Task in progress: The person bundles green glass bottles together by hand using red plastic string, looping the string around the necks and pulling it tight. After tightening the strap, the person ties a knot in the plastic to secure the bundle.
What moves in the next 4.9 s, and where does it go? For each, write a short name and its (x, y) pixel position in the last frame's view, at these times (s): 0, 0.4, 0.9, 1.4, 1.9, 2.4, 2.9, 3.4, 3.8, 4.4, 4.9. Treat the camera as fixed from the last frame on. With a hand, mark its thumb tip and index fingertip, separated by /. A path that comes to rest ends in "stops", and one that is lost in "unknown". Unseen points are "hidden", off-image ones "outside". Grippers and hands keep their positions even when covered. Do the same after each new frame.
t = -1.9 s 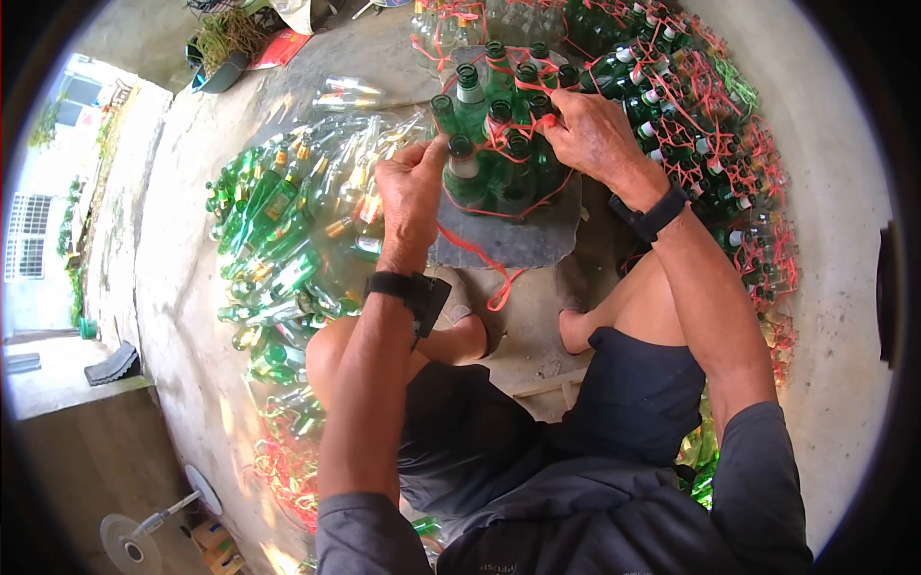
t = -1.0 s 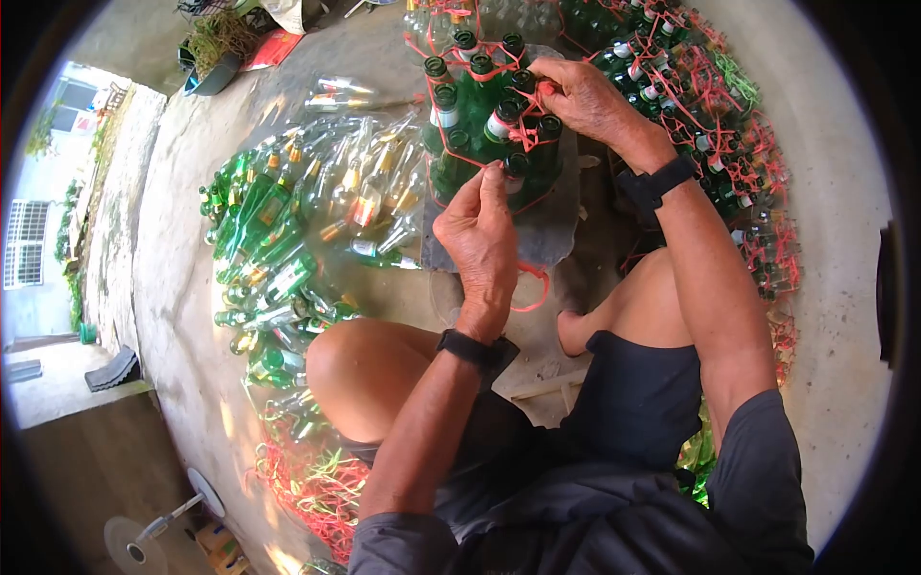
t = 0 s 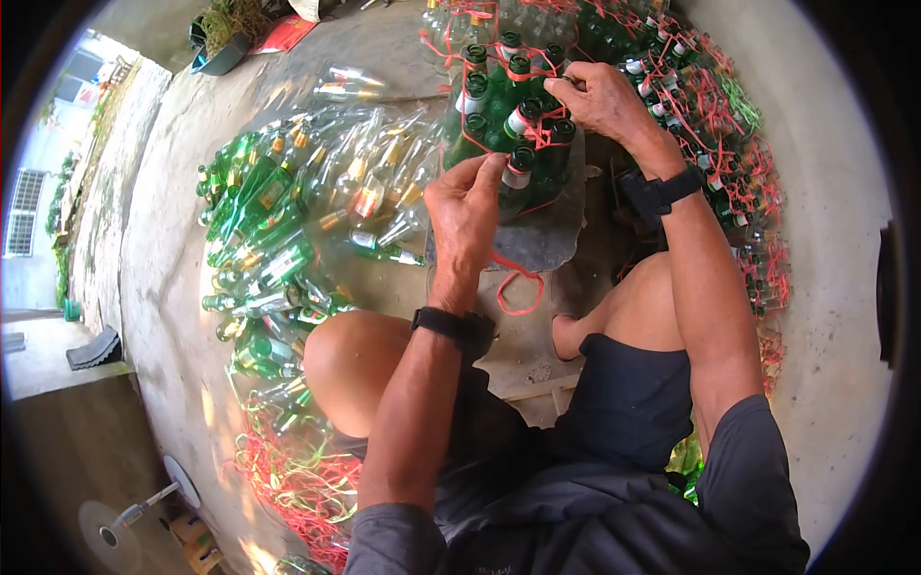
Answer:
left hand: (500, 155)/(504, 161) (501, 159)/(502, 156) (492, 160)/(497, 159) (491, 153)/(483, 163) (489, 150)/(481, 172) (493, 147)/(487, 169) (497, 143)/(496, 158) (498, 144)/(499, 151) (499, 143)/(504, 153) (496, 146)/(506, 161) (488, 151)/(492, 163)
right hand: (549, 83)/(574, 98) (576, 56)/(589, 85) (525, 93)/(520, 90) (525, 132)/(501, 144) (528, 139)/(507, 150) (522, 128)/(536, 125) (543, 105)/(560, 98) (549, 97)/(557, 89) (543, 87)/(554, 82) (528, 86)/(533, 81) (544, 92)/(529, 93)

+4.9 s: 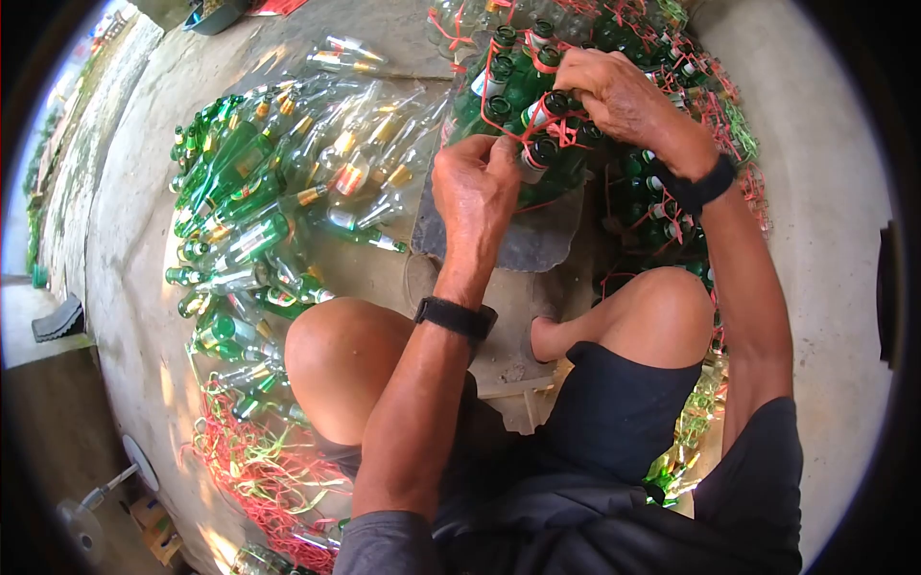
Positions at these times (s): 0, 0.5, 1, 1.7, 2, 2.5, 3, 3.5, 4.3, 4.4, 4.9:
bundle of green glass bottles: (520, 115) (529, 119) (531, 123) (544, 120) (547, 119) (535, 120) (533, 123) (532, 138) (531, 117) stops
red plastic string: (518, 137) (519, 138) (515, 135) (520, 128) (523, 126) (510, 127) (505, 126) (503, 123) (511, 129) (518, 135) (526, 141)
left hand: (506, 141)/(506, 155) (505, 140)/(498, 155) (492, 137)/(479, 145) (491, 103)/(479, 105) (508, 87)/(494, 86) (493, 91)/(483, 89) (476, 87)/(469, 83) (476, 88)/(474, 102) (527, 143)/(519, 151) (540, 149)/(534, 155) (547, 157)/(542, 158)
right hand: (577, 90)/(561, 88) (581, 132)/(585, 127) (584, 131)/(589, 123) (577, 131)/(589, 122) (580, 134)/(590, 125) (583, 138)/(590, 126) (581, 142)/(585, 123) (585, 143)/(596, 122) (601, 117)/(598, 89) (602, 106)/(593, 78) (603, 93)/(593, 67)

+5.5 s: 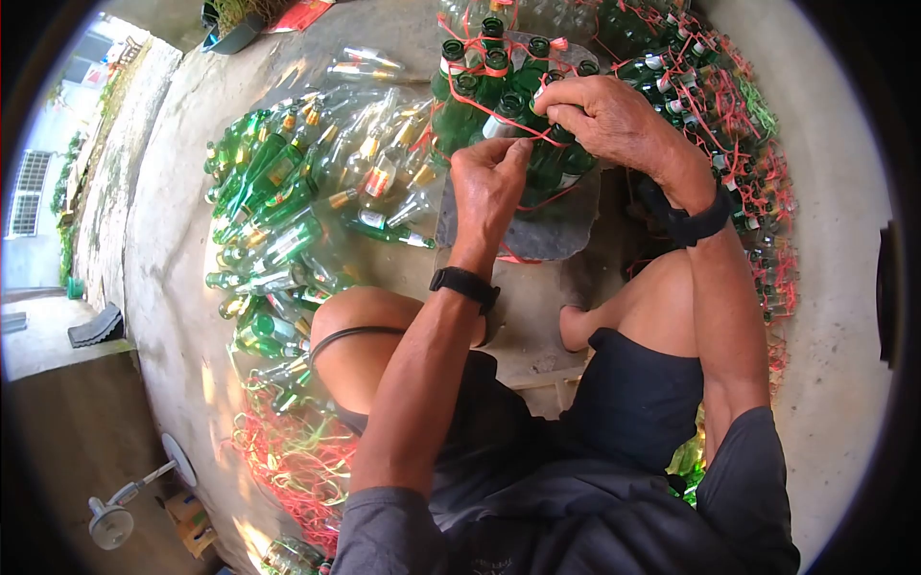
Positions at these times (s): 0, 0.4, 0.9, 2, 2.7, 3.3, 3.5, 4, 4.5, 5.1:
left hand: (524, 141)/(523, 148) (524, 129)/(515, 160) (525, 129)/(522, 145) (531, 122)/(532, 133) (530, 119)/(534, 131) (514, 135)/(516, 150) (514, 135)/(515, 151) (503, 133)/(498, 154) (501, 124)/(494, 133) (517, 77)/(507, 77)
right hand: (555, 104)/(545, 110) (547, 127)/(537, 139) (557, 111)/(561, 113) (567, 66)/(579, 60) (555, 62)/(565, 63) (566, 60)/(559, 61) (546, 110)/(558, 103) (536, 121)/(547, 105) (540, 118)/(547, 104) (540, 114)/(549, 108)

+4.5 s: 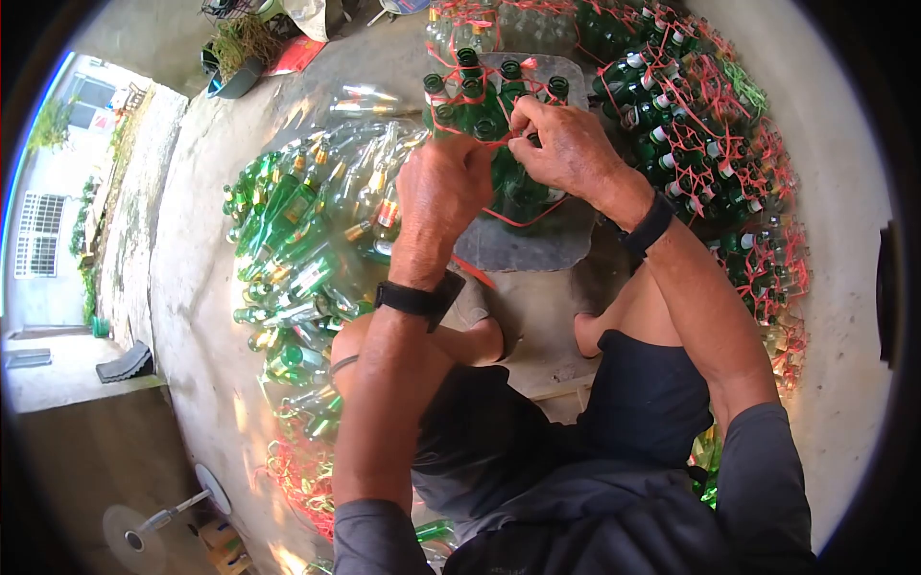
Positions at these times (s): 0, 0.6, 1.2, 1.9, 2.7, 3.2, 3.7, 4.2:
red plastic string: (497, 142) (504, 136) (491, 140) (480, 145) (475, 145) (472, 144) (473, 145) (503, 161)
left hand: (481, 151)/(478, 160) (492, 104)/(484, 105) (469, 112)/(460, 107) (456, 122)/(455, 122) (460, 140)/(450, 140) (457, 144)/(456, 142) (462, 144)/(464, 138) (495, 168)/(496, 159)
right hand: (519, 139)/(523, 124) (518, 136)/(525, 129) (518, 143)/(525, 130) (518, 148)/(505, 142) (516, 146)/(506, 140) (518, 153)/(518, 126) (525, 161)/(525, 143) (567, 155)/(561, 141)

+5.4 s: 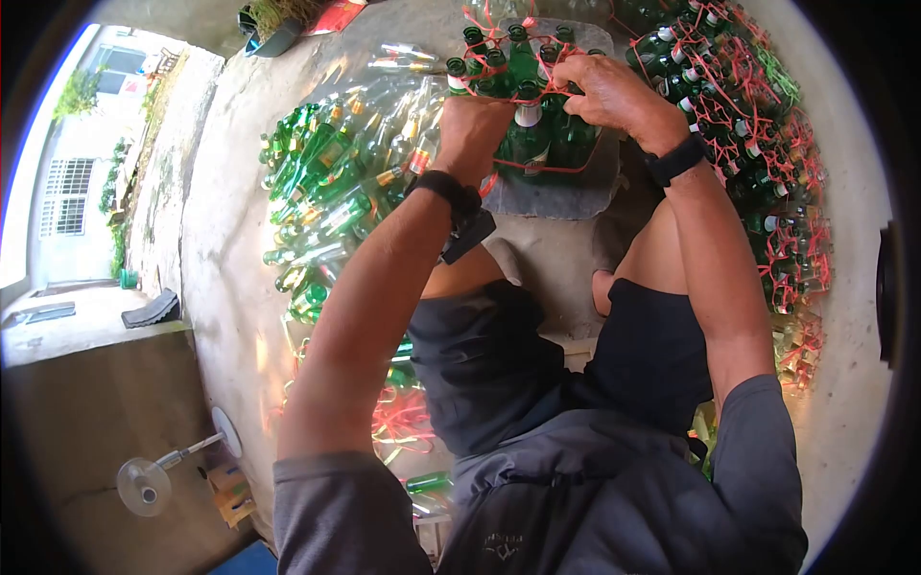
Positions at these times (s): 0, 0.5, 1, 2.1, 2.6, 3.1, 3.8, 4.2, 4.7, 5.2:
bundle of green glass bottles: (527, 101) (527, 99) (514, 95) (507, 98) stops
left hand: (493, 127)/(506, 109) (516, 109)/(513, 105) (510, 105)/(513, 104) (510, 109)/(522, 125) (511, 110)/(520, 123) (505, 117)/(519, 119) (510, 114)/(520, 114) (509, 111)/(523, 117) (510, 106)/(521, 107) (511, 101)/(522, 97)
right hand: (570, 97)/(567, 81) (571, 102)/(564, 83) (553, 69)/(546, 62) (519, 95)/(516, 101) (523, 95)/(524, 106) (520, 91)/(526, 90) (531, 75)/(522, 81) (538, 71)/(534, 68) (549, 74)/(534, 76) (535, 72)/(525, 77)

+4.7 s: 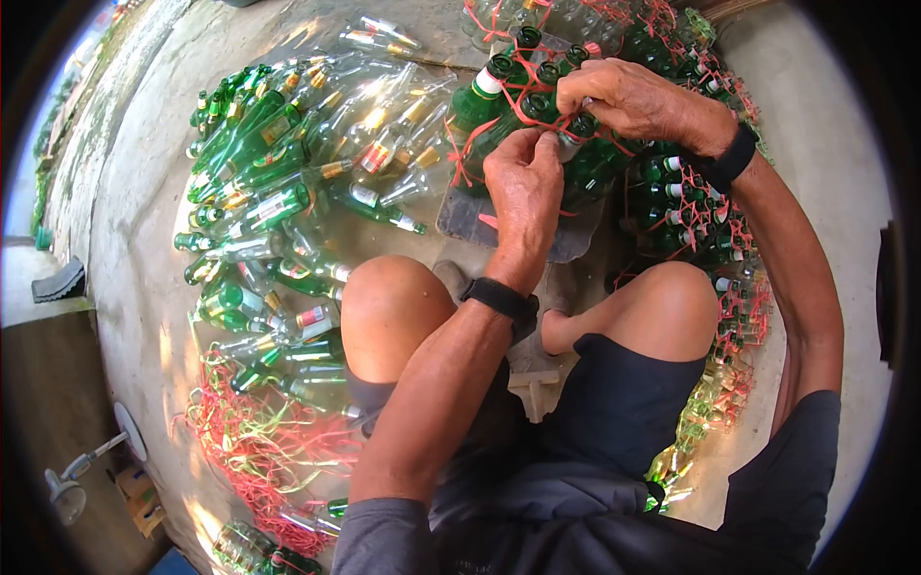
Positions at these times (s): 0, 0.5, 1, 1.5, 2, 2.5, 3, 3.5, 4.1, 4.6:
left hand: (549, 136)/(555, 138) (555, 131)/(561, 127) (558, 129)/(570, 125) (560, 125)/(572, 140) (556, 126)/(573, 143) (557, 130)/(572, 132) (558, 129)/(573, 136) (554, 128)/(567, 138) (561, 133)/(573, 134) (562, 129)/(574, 129)
right hand: (598, 113)/(582, 110) (590, 107)/(577, 109) (578, 104)/(582, 98) (571, 100)/(568, 101) (560, 109)/(580, 110) (569, 116)/(585, 116) (580, 98)/(596, 94) (574, 71)/(581, 63) (564, 60)/(567, 56) (558, 56)/(551, 51)

